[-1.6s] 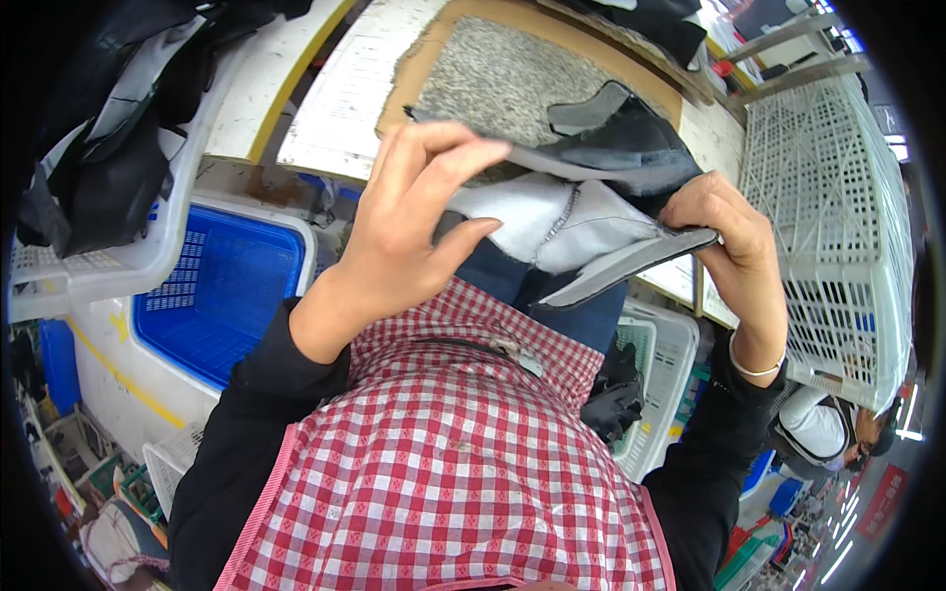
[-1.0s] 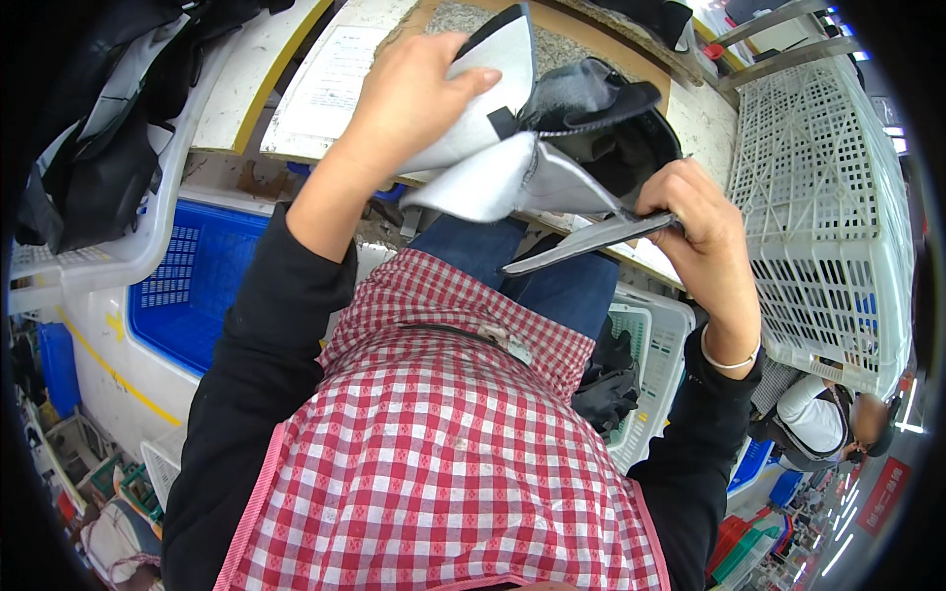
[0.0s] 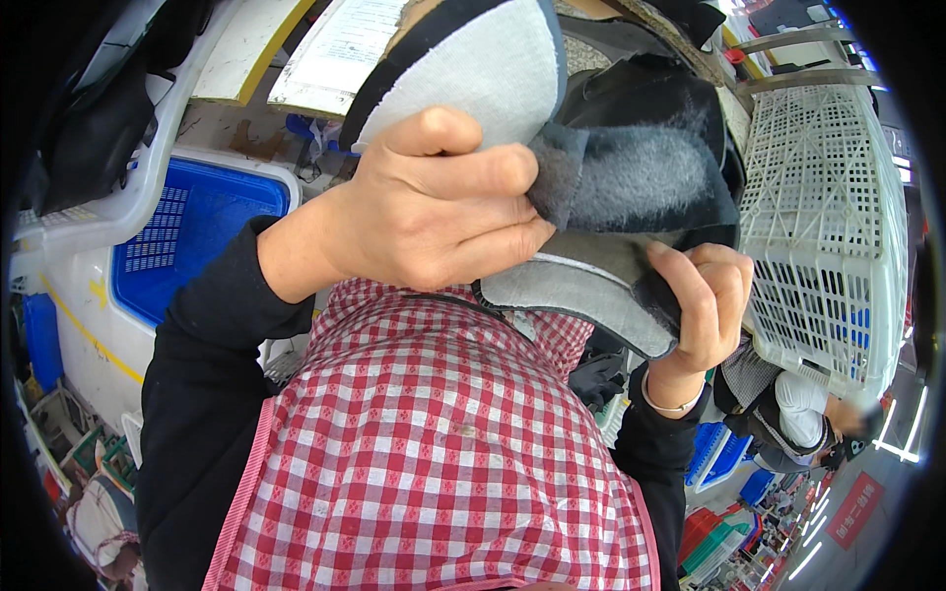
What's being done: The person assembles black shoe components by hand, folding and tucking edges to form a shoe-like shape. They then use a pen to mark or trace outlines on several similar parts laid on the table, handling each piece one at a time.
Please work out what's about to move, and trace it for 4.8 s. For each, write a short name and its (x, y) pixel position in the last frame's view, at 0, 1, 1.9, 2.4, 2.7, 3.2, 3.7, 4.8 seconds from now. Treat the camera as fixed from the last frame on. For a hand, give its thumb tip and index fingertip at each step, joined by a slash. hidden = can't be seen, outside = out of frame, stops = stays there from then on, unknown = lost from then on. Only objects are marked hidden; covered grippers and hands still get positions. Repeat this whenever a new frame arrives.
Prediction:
black leather shoe upper with grey lining: (584, 170) (528, 282) (523, 276) (521, 281) (511, 281) (507, 271) (508, 277) (512, 280)
left hand: (510, 227)/(519, 219) (529, 326)/(533, 319) (533, 272)/(553, 262) (516, 258)/(528, 244) (538, 270)/(534, 261) (514, 256)/(518, 253) (516, 262)/(526, 260) (505, 273)/(513, 262)
right hand: (643, 292)/(657, 247) (545, 338)/(565, 339) (537, 276)/(540, 267) (540, 295)/(541, 274) (538, 298)/(544, 291) (544, 290)/(553, 280) (544, 286)/(563, 272) (560, 300)/(571, 282)

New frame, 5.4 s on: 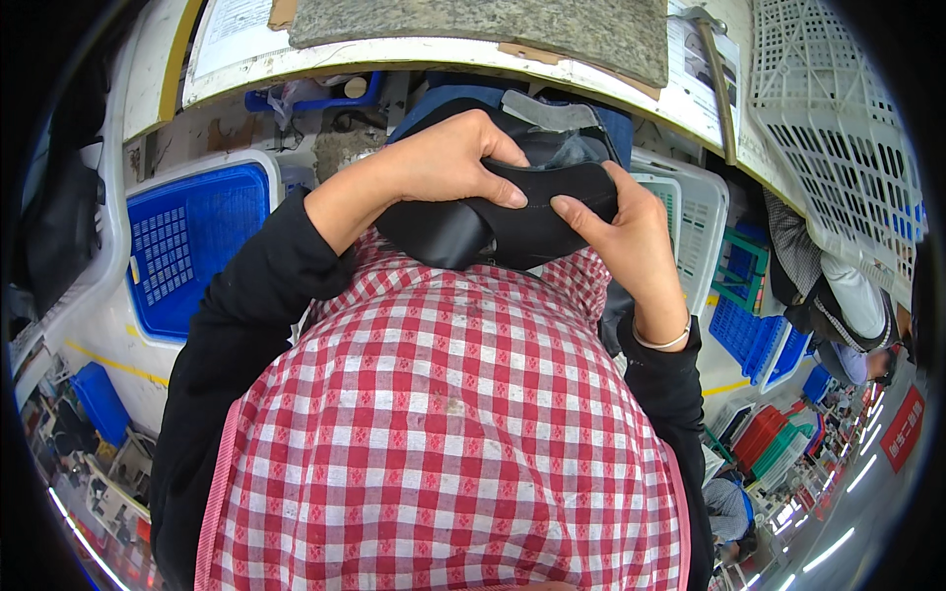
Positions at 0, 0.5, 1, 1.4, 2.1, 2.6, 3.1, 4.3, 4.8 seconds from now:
black leather shoe upper with grey lining: (510, 192) (514, 194) (510, 198) (514, 196) (512, 199) (509, 187) (745, 12) outside outside
left hand: (520, 206)/(527, 188) (534, 204)/(557, 173) (528, 205)/(557, 181) (565, 193)/(579, 177) (563, 176)/(575, 159) (501, 195)/(516, 165) unknown
right hand: (562, 202)/(582, 182) (594, 189)/(618, 171) (587, 197)/(600, 179) (576, 194)/(595, 190) (549, 199)/(579, 173) (558, 204)/(575, 182) (728, 91)/(770, 71) (657, 92)/(617, 112) (646, 74)/(623, 58)

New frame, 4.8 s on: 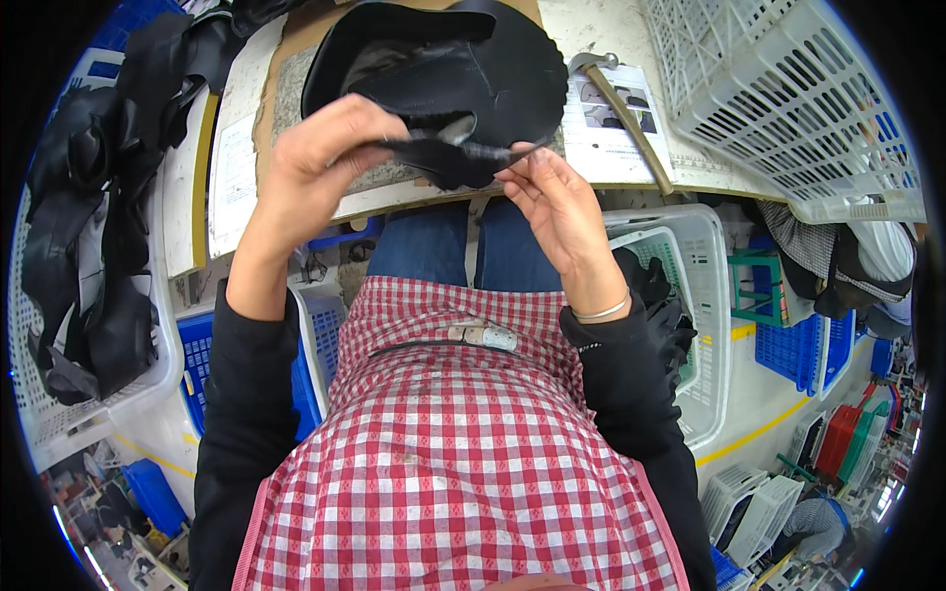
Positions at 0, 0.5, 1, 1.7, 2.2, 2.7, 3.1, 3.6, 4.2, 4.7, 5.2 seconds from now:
black leather shoe upper with grey lining: (440, 92) (429, 115) (452, 134) (474, 99) (461, 115) (472, 148) (440, 171) (424, 155) (441, 180) (436, 180) (534, 75)
left hand: (382, 153)/(400, 135) (371, 184)/(394, 174) (357, 197)/(363, 148) (364, 172)/(394, 140) (387, 187)/(411, 171) (405, 215)/(419, 207) (386, 240)/(403, 212) (385, 231)/(394, 204) (405, 247)/(411, 226) (400, 240)/(406, 216) (485, 174)/(544, 114)
right hand: (533, 154)/(514, 149) (505, 153)/(499, 160) (550, 165)/(529, 175) (571, 201)/(537, 210) (593, 162)/(570, 167) (502, 194)/(477, 166) (472, 227)/(452, 205) (439, 222)/(423, 203) (479, 226)/(461, 203) (502, 248)/(482, 236) (512, 67)/(500, 57)

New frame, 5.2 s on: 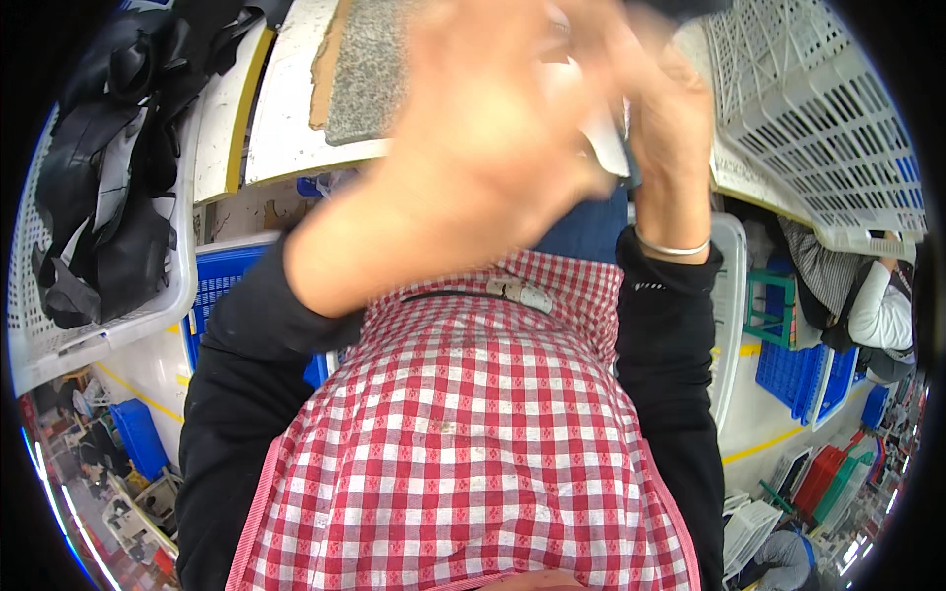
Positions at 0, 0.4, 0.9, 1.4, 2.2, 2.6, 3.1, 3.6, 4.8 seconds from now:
black leather shoe upper with grey lining: (621, 52) (529, 72) (503, 105) (512, 201) (501, 237) (519, 223) (527, 243) (538, 229) (519, 254)
left hand: (578, 122)/(650, 79) (500, 101)/(507, 112) (478, 132)/(489, 139) (398, 155)/(418, 193) (518, 230)/(518, 219) (462, 286)/(466, 235) (467, 268)/(487, 223) (511, 274)/(523, 258) (507, 276)/(513, 270)
right hand: (604, 40)/(591, 30) (578, 101)/(569, 92) (549, 121)/(538, 113) (551, 263)/(560, 266) (527, 290)/(528, 283) (541, 286)/(531, 273) (543, 298)/(534, 287) (529, 295)/(528, 289) (534, 284)/(541, 275)

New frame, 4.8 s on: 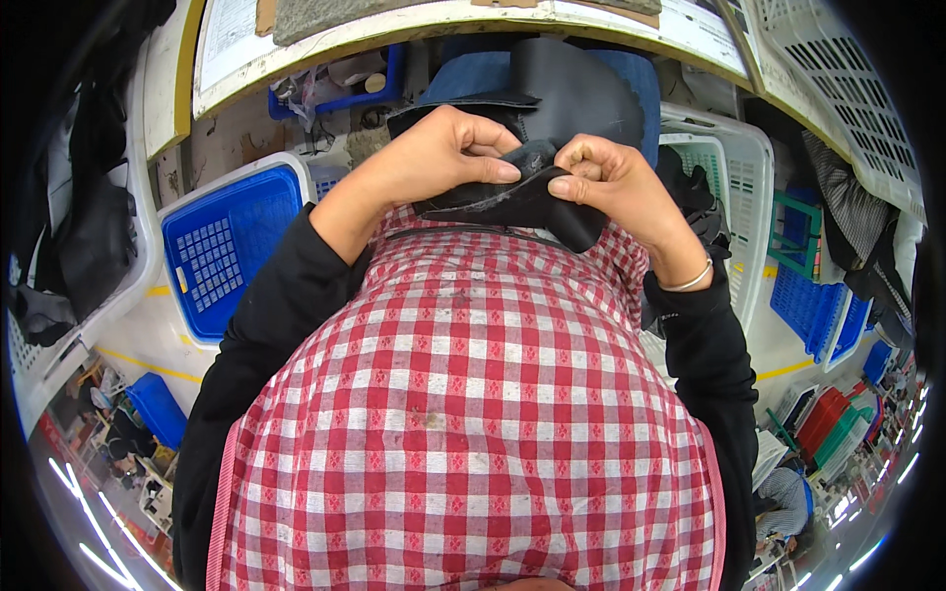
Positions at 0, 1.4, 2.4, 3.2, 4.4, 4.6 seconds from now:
black leather shoe upper with grey lining: (525, 148) (524, 149) (456, 169) (475, 151) (474, 143) (472, 143)
left hand: (511, 176)/(518, 168) (501, 170)/(528, 156) (469, 121)/(464, 115) (436, 121)/(454, 110) (420, 90)/(433, 95) (413, 124)/(430, 105)
right hand: (547, 186)/(554, 174) (540, 165)/(558, 174) (488, 172)/(523, 165) (525, 70)/(519, 87) (488, 147)/(492, 136) (485, 147)/(492, 132)

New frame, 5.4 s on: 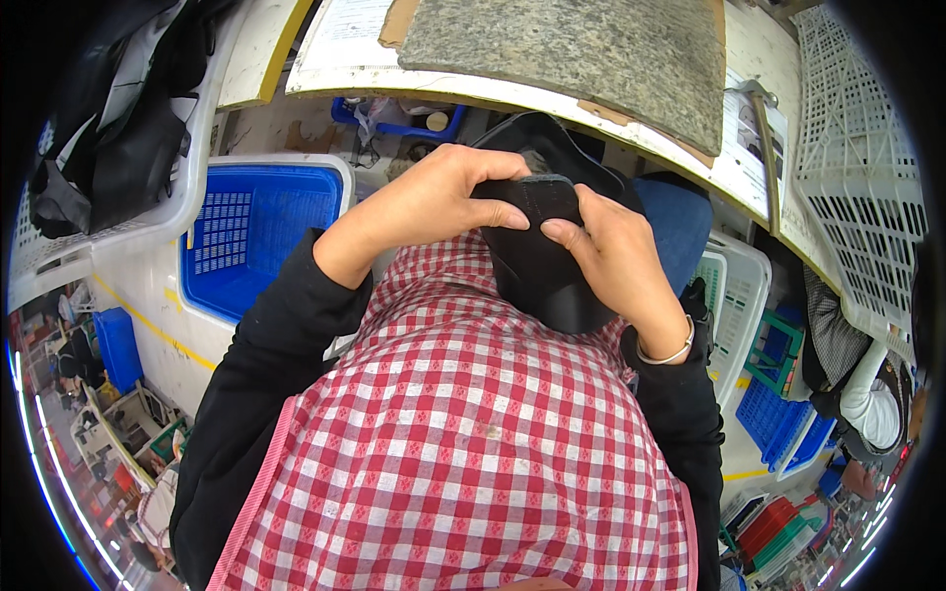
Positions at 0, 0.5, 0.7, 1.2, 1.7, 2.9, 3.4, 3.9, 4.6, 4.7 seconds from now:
black leather shoe upper with grey lining: (550, 225) (560, 227) (574, 220) (583, 233) (624, 250) (616, 243) (605, 244) (602, 241) (610, 244) (613, 244)
left hand: (528, 219)/(526, 200) (551, 203)/(541, 197) (539, 199)/(531, 189) (532, 216)/(522, 204) (559, 254)/(583, 215) (562, 235)/(568, 205) (563, 224)/(548, 219) (566, 224)/(553, 217) (578, 244)/(557, 228) (574, 239)/(554, 225)
right hand: (544, 226)/(570, 212) (635, 179)/(618, 185) (693, 179)/(678, 171) (542, 243)/(562, 230) (579, 273)/(599, 246) (580, 223)/(577, 223) (587, 222)/(584, 216) (595, 240)/(592, 229) (584, 254)/(590, 243) (585, 255)/(593, 242)

